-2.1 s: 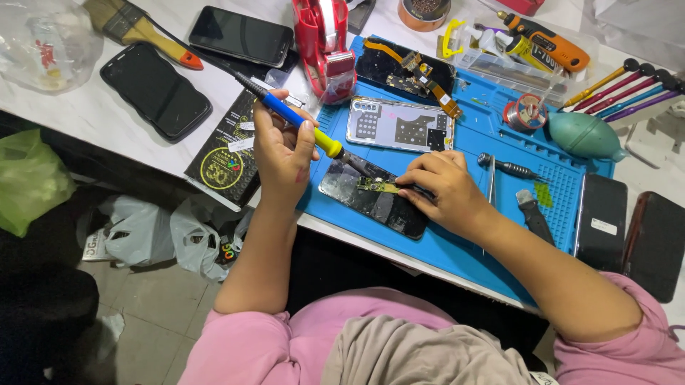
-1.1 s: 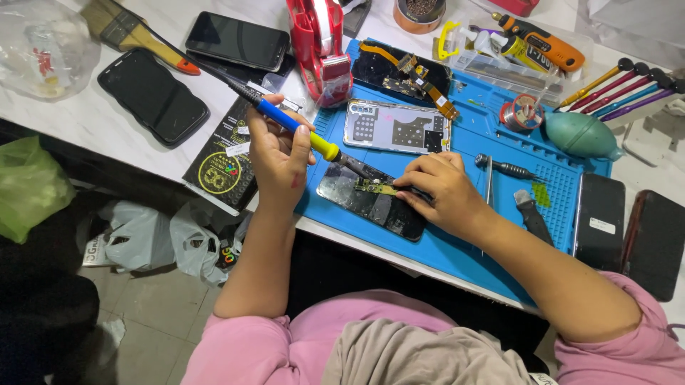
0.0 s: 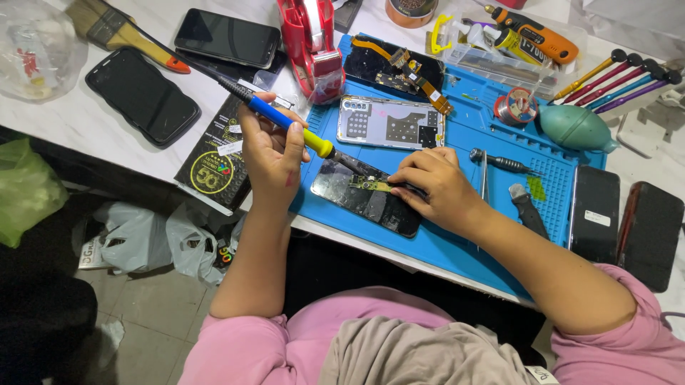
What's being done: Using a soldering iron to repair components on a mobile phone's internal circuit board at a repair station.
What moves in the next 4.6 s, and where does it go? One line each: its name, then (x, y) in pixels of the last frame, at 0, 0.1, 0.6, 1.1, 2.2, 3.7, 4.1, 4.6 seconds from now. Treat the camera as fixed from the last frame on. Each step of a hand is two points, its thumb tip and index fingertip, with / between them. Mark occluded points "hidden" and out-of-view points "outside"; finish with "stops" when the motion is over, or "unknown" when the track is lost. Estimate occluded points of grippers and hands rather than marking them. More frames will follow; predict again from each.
small green circuit board: (371, 184) (371, 184) (372, 184) (372, 181) (385, 179) (380, 183) stops

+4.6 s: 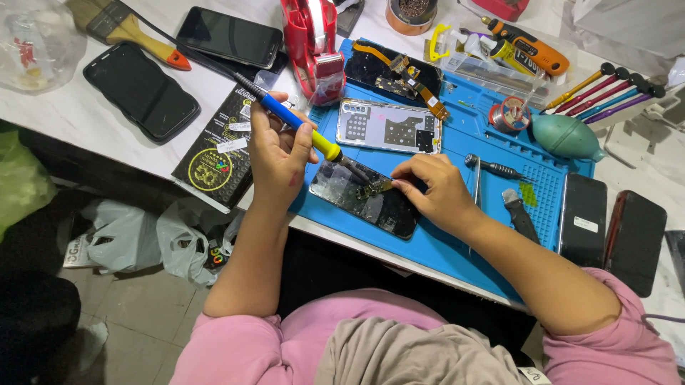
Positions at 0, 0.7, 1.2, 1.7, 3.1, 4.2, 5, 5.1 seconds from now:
left hand: (306, 125)/(285, 97) (298, 121)/(272, 92) (302, 123)/(275, 92) stops

